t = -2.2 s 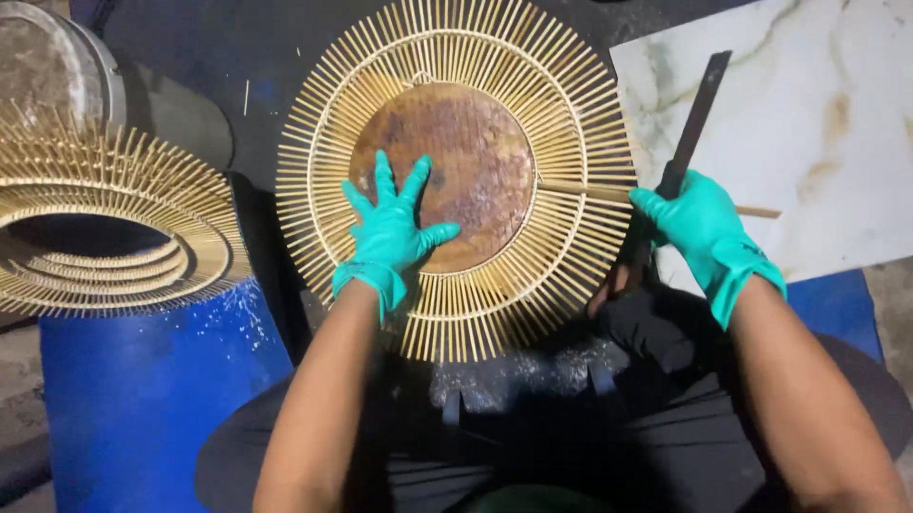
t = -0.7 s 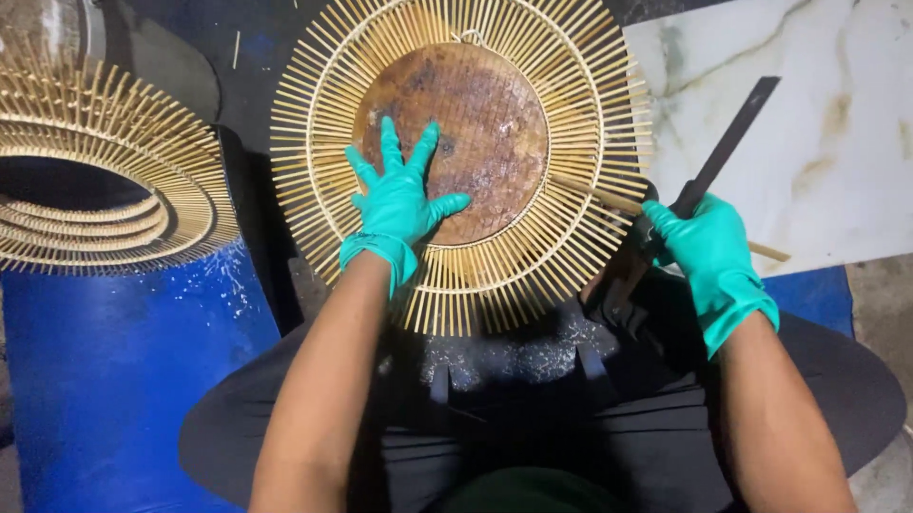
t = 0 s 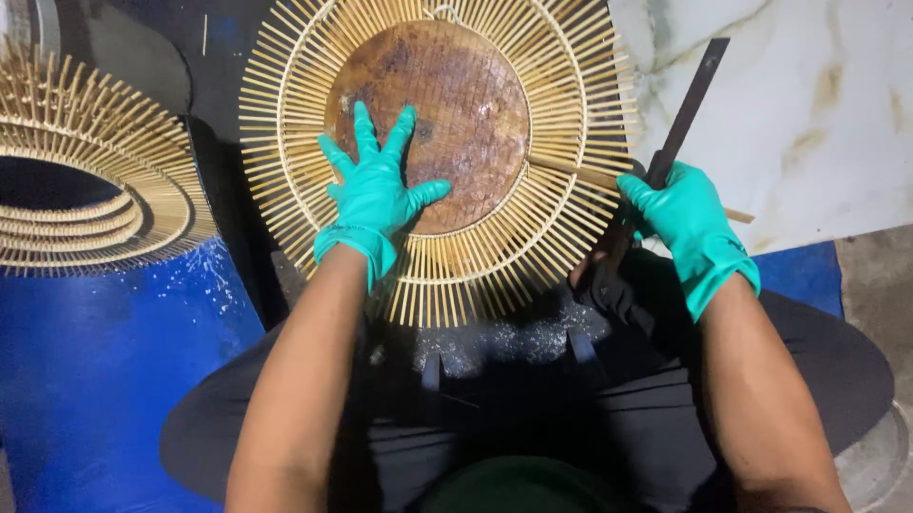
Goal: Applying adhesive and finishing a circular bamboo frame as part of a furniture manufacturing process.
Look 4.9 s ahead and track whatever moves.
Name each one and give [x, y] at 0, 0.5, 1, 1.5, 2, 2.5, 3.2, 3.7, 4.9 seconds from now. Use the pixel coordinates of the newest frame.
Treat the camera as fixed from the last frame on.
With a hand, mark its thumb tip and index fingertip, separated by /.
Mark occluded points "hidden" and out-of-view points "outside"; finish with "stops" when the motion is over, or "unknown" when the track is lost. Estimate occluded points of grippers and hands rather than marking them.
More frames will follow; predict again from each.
long dark metal bar: [662, 164] [666, 164] [666, 161] [658, 163] [729, 216] [659, 298] [690, 266] [720, 263] [709, 154]
thin bamboo stick: [639, 188] [646, 188] [649, 189] [642, 190] [643, 208] [562, 252] [593, 219] [605, 221] [676, 176]
right hand: [622, 179]/[632, 189] [625, 180]/[640, 191] [626, 180]/[640, 191] [621, 179]/[638, 195] [634, 214]/[633, 213] [565, 261]/[558, 246] [598, 233]/[595, 221] [614, 218]/[605, 208] [657, 165]/[668, 176]

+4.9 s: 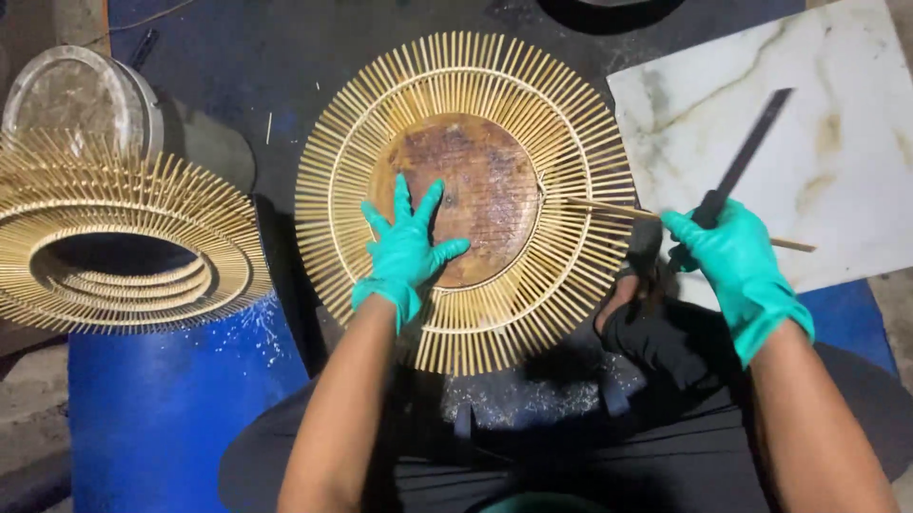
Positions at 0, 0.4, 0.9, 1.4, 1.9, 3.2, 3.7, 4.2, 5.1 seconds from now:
circular bamboo spoke frame with wooden center disc: [456, 201] [458, 196] [452, 205] [456, 199] [454, 204] [454, 212] [463, 221] [455, 208] [448, 200]
long dark metal bar: [713, 204] [668, 208] [687, 198] [665, 199] [654, 319] [649, 343] [655, 310] [646, 331] [634, 382]
thin bamboo stick: [685, 224] [652, 228] [667, 218] [659, 215] [624, 268] [627, 309] [632, 285] [619, 306] [614, 336]
left hand: [466, 247]/[438, 184] [463, 251]/[445, 184] [447, 260]/[439, 194] [467, 249]/[446, 177] [465, 250]/[443, 182] [463, 258]/[444, 187] [460, 267]/[453, 196] [467, 259]/[448, 191] [475, 236]/[429, 181]
right hand: [665, 215]/[678, 224] [633, 223]/[645, 227] [646, 219]/[663, 222] [638, 211]/[660, 206] [649, 279]/[618, 281] [639, 296]/[616, 309] [643, 269]/[612, 269] [639, 288]/[611, 293] [625, 316]/[592, 330]

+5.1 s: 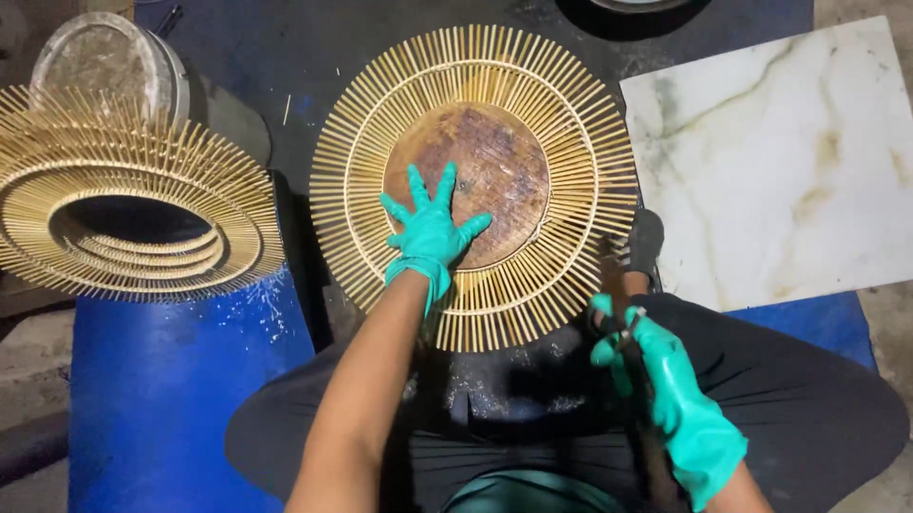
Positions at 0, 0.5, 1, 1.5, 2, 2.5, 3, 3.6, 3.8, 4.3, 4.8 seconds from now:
long dark metal bar: [636, 373] [640, 344] [641, 346] [645, 337] [648, 332] [632, 375] [631, 348] [627, 339] [711, 261] [668, 210] [747, 210]
thin bamboo stick: [619, 328] [628, 320] [622, 309] [633, 294] [629, 292] [611, 326] [616, 310] [607, 317] [667, 269] [664, 223] [692, 204]
left hand: [491, 222]/[450, 166] [471, 244]/[459, 178] [476, 233]/[450, 169] [470, 238]/[452, 173] [465, 242]/[457, 174] [463, 237]/[451, 169] [475, 233]/[438, 163] [466, 235]/[446, 176] [473, 235]/[441, 174] [474, 235]/[441, 174] [463, 236]/[443, 176]
right hand: [632, 309]/[598, 321] [640, 301]/[608, 293] [643, 291]/[614, 279] [643, 280]/[614, 274] [649, 280]/[619, 272] [635, 320]/[602, 323] [635, 294]/[601, 282] [636, 294]/[616, 287] [668, 272]/[713, 228] [635, 220]/[658, 212] [682, 212]/[694, 203]

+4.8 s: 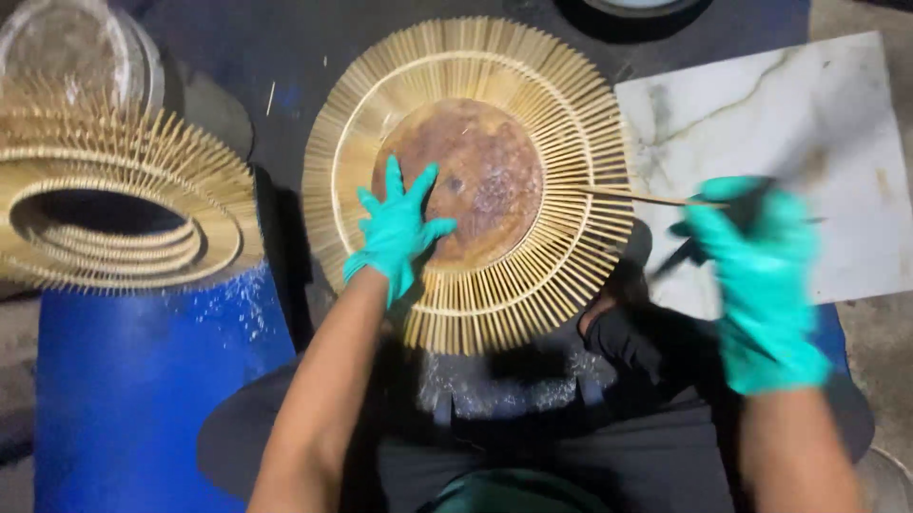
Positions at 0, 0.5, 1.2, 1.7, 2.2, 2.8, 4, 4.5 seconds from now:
long dark metal bar: [749, 211] [703, 301] [729, 340] [683, 337] [715, 331] [718, 322] [662, 213] [680, 212]
thin bamboo stick: [692, 204] [600, 289] [621, 295] [605, 286] [609, 290] [611, 268] [655, 228] [667, 229]
left hand: [455, 231]/[434, 169] [465, 226]/[432, 156] [456, 229]/[441, 164] [455, 242]/[434, 175] [458, 240]/[430, 172] [460, 237]/[433, 177] [455, 252]/[440, 185] [445, 255]/[439, 189]
right hand: [682, 211]/[694, 202] [600, 288]/[589, 281] [629, 293]/[616, 280] [598, 296]/[586, 282] [616, 286]/[604, 270] [623, 285]/[609, 267] [634, 221]/[661, 228] [643, 218]/[658, 230]

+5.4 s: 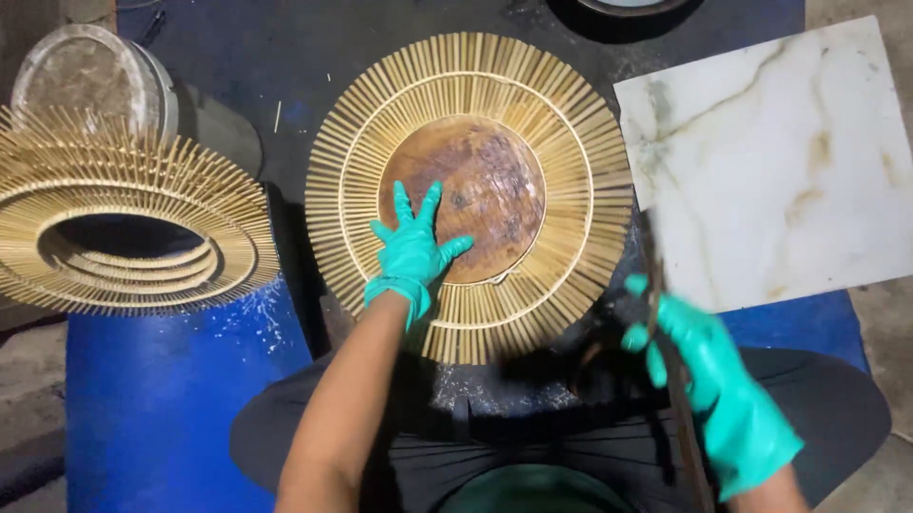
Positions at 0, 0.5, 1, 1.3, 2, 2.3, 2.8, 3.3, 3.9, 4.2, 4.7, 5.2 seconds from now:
long dark metal bar: [671, 368] [604, 374] [632, 380] [636, 379] [664, 223] [682, 218] [719, 276] [744, 188] [674, 200] [767, 205] [731, 260] [679, 202]
thin bamboo stick: [653, 302] [584, 327] [613, 316] [619, 321] [660, 231] [676, 226] [606, 255] [696, 214] [667, 226] [673, 230] [631, 257] [666, 225]
right hand: [660, 298]/[635, 289] [596, 322]/[577, 317] [622, 329]/[598, 322] [623, 317]/[602, 311] [633, 233]/[675, 178] [645, 229]/[695, 170] [612, 267]/[612, 235] [661, 212]/[680, 185] [638, 216]/[656, 223] [661, 225]/[667, 214] [626, 263]/[628, 242] [644, 216]/[659, 223]

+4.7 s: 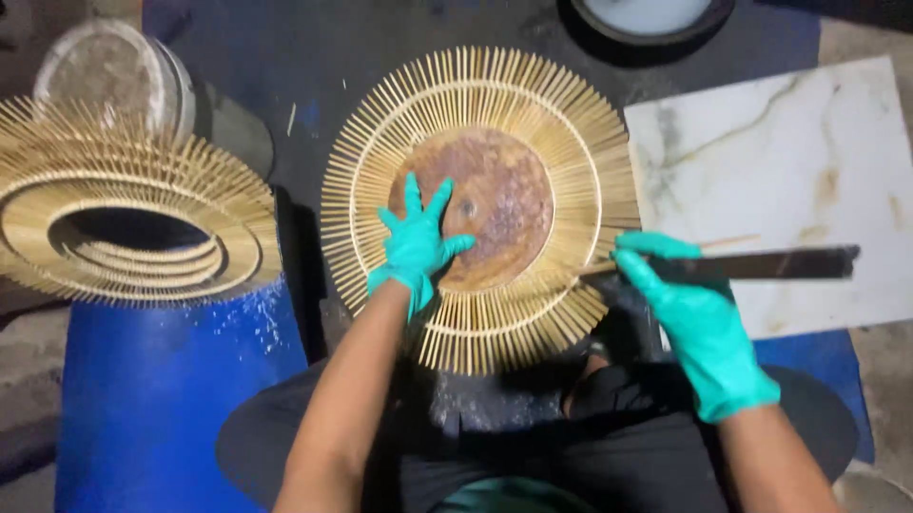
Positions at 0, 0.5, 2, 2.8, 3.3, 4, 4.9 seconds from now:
long dark metal bar: [735, 266] [685, 210] [663, 225] [672, 221] [672, 222] [647, 357] [658, 354]
thin bamboo stick: [635, 261] [671, 233] [659, 248] [664, 241] [666, 242] [623, 321] [636, 312]
right hand: [630, 266]/[632, 246] [649, 223]/[664, 230] [633, 240]/[644, 246] [639, 232]/[652, 237] [639, 231]/[657, 236] [650, 312]/[622, 333] [656, 306]/[626, 317]

